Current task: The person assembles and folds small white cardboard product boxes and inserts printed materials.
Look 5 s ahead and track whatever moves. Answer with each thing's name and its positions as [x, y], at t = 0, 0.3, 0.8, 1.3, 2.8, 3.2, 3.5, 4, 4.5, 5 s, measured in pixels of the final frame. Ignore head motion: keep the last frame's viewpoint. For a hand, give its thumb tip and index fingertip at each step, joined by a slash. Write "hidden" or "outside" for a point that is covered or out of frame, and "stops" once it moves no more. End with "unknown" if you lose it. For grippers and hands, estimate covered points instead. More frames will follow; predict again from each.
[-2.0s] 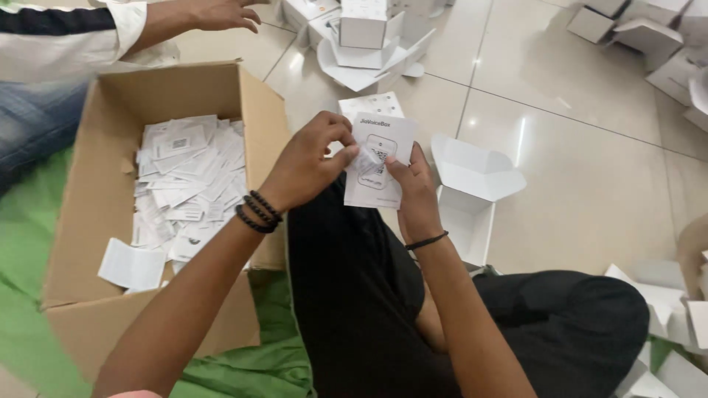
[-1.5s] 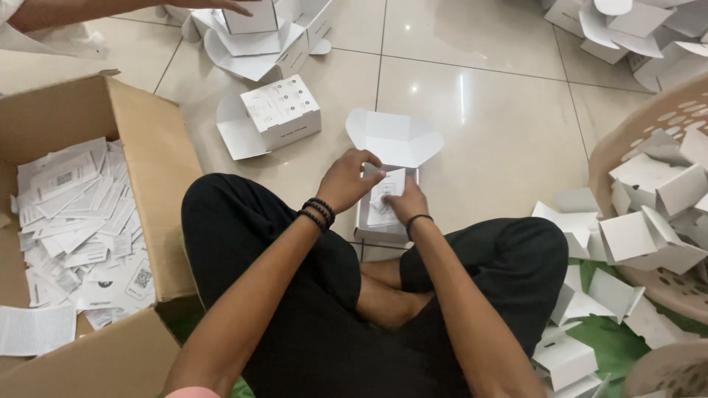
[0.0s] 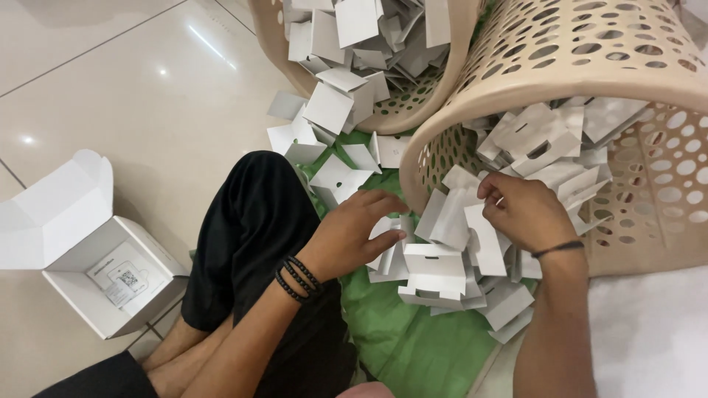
white product box with hinged lid: [113, 276] [113, 276] [113, 276] [113, 276] [113, 276] [143, 297] [155, 287] [137, 302] [144, 285] [143, 285]
folded white cardboard insert: [470, 224] [407, 256] [39, 291] [113, 277] [49, 305] [92, 283] [110, 273] [85, 291] [111, 284] [113, 285]
left hand: [401, 237]/[404, 209] [371, 228]/[359, 184] [46, 257]/[3, 235] [113, 261]/[104, 243] [17, 293]/outside [77, 275]/[57, 265] [104, 269]/[78, 267] [81, 297]/[27, 275] [114, 283]/[71, 268] [137, 288]/[99, 267]
right hand: [490, 211]/[486, 197] [445, 225]/[439, 205] [167, 224]/[161, 220] [195, 236]/[192, 223] [121, 236]/[128, 202] [134, 266]/[123, 227] [148, 266]/[144, 226] [150, 255]/[135, 214] [158, 270]/[151, 222] [186, 282]/[153, 233]

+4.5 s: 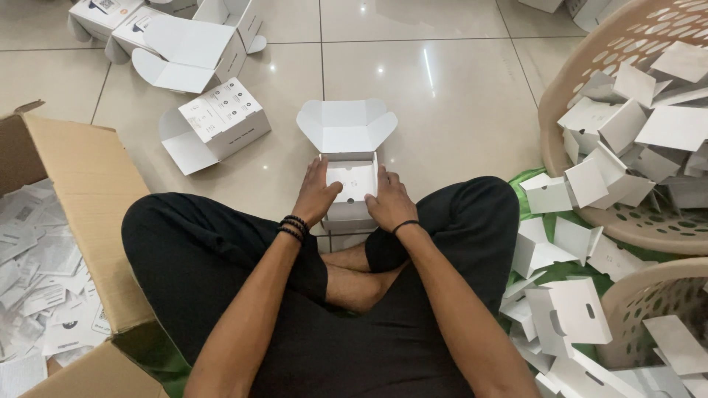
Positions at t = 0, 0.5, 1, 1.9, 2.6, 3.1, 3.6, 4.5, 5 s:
white product box with hinged lid: [351, 199] [348, 199] [347, 191] [349, 197] [354, 159] [352, 159] [350, 165] [351, 145] [347, 126]
left hand: [338, 183]/[320, 156] [342, 197]/[338, 167] [302, 128]/[303, 136] [273, 149]/[308, 154] [334, 189]/[338, 165] [321, 144]/[315, 128] [318, 152]/[317, 142] [327, 173]/[325, 153] [308, 175]/[294, 139]
right hand: [366, 197]/[385, 165] [369, 218]/[376, 172] [385, 127]/[382, 141] [422, 135]/[387, 141] [371, 190]/[366, 162] [398, 142]/[394, 121] [387, 154]/[392, 121] [370, 174]/[370, 152] [342, 184]/[347, 182]

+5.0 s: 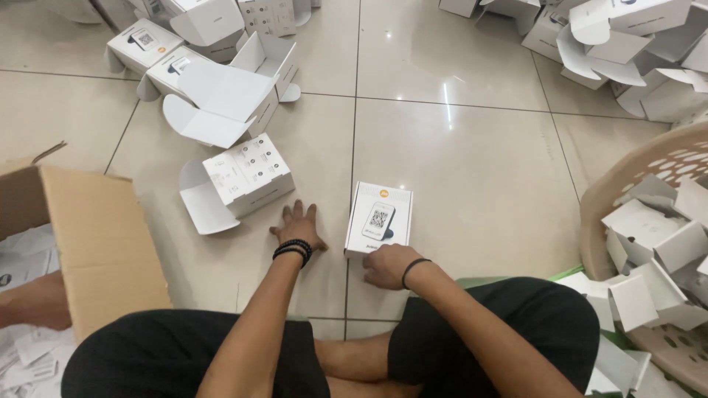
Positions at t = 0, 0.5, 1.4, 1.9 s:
white product box with hinged lid: [379, 220] outside hidden hidden
left hand: [326, 248]/[314, 206] [327, 252]/[317, 196] [362, 153]/[363, 148] [437, 115]/[440, 99]
right hand: [366, 275]/[370, 269] [354, 156]/[360, 128] [485, 197]/[489, 171] [489, 136]/[497, 118]

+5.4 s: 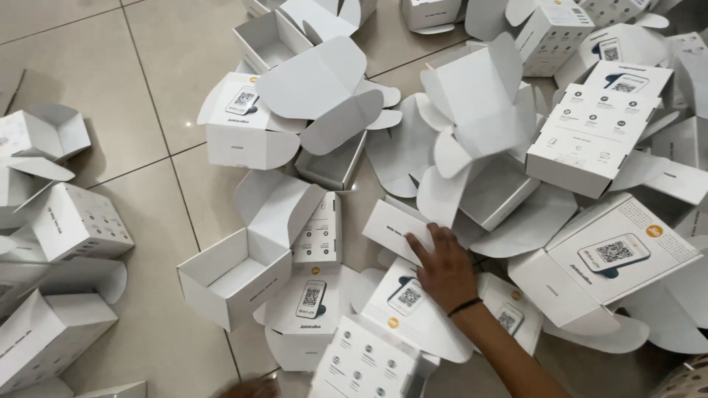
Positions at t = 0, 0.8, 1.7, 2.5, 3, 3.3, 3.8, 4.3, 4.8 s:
white product box with QR picture: [241, 116] [234, 131] [435, 257] [382, 304] [385, 338] [387, 363] [382, 296] [415, 258] [415, 258]
white product box with side text: [400, 230] [398, 237] [471, 311] stops
white product box with side text: hidden hidden outside outside [661, 251] [631, 251] [634, 247] hidden hidden
open white product box: hidden hidden hidden hidden hidden hidden hidden [245, 204] [217, 209]
white product box with printed icons: hidden hidden hidden hidden hidden hidden hidden [332, 273] [312, 277]
left hand: [249, 362]/[253, 356] [244, 101]/[213, 86] [455, 229]/[435, 209] [397, 260]/[401, 221] [384, 271]/[383, 241] [386, 266]/[384, 244] [380, 230]/[378, 222] [276, 246]/[253, 217] [235, 273]/[180, 250]
right hand: [423, 266]/[411, 234] [412, 317]/[402, 280] [580, 352]/[580, 337] [680, 192]/[685, 181] [581, 206]/[584, 200] [573, 227]/[575, 221] [589, 224]/[590, 219] [455, 171]/[457, 159] [329, 312]/[281, 256]

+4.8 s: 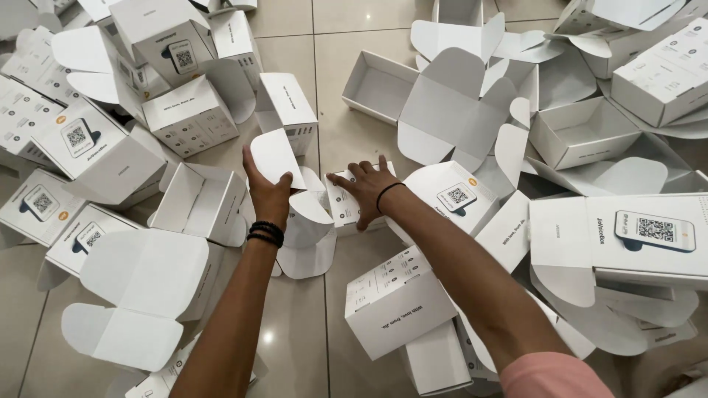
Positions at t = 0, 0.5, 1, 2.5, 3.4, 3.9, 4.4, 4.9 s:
open white product box: [285, 114] [515, 70] [578, 159] stops
white product box with printed icons: [356, 199] [541, 155] outside outside stops
empty white box with wide lid: [379, 86] [379, 86] [379, 86] outside hidden hidden hidden hidden
white product box with hinged lid: [396, 302] [396, 302] [396, 302] [396, 302] [406, 379] [387, 356] [339, 343] [361, 353]
left hand: [290, 176]/[246, 144] [461, 184]/[448, 127] [563, 244]/[581, 203] [356, 228]/[343, 209] outside outside outside outside
right hand: [366, 234]/[329, 176] [545, 223]/[539, 107] outside outside outside/[402, 355] [387, 394]/[429, 345] [327, 356]/[351, 293] [312, 365]/[326, 292]

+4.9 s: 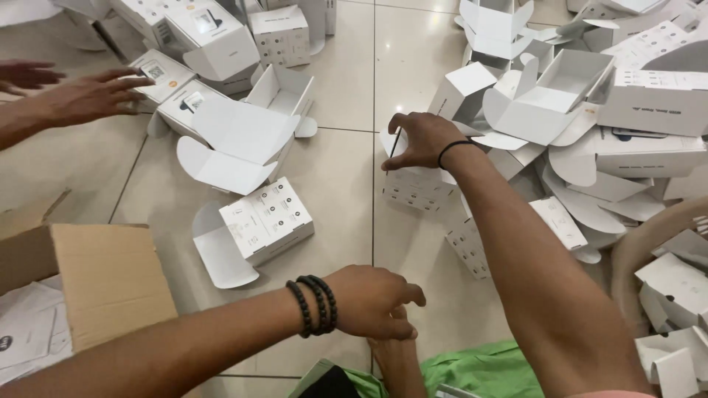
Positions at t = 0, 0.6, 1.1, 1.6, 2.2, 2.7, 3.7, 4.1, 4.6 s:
white product box with hinged lid: [416, 177] [396, 217] [373, 250] [361, 264] [358, 281] [358, 281] [358, 281] [358, 281] [366, 269]
printed leaflets with QR code and logo: hidden hidden hidden hidden hidden [15, 320] [105, 340] [288, 252] [362, 274]
left hand: [410, 337]/[412, 304] [417, 349]/[393, 350] outside/[403, 392] outside/[410, 390] [63, 314]/[66, 301] [17, 336]/[24, 317] outside [272, 338]/[272, 323] [336, 269]/[328, 259]
right hand: [384, 173]/[394, 133] [377, 237]/[364, 225] [346, 287]/[329, 268] [321, 306]/[317, 282] [287, 307]/[292, 291] [119, 378]/[125, 340] [124, 344]/[114, 325] [297, 258]/[295, 245] [373, 256]/[389, 221]

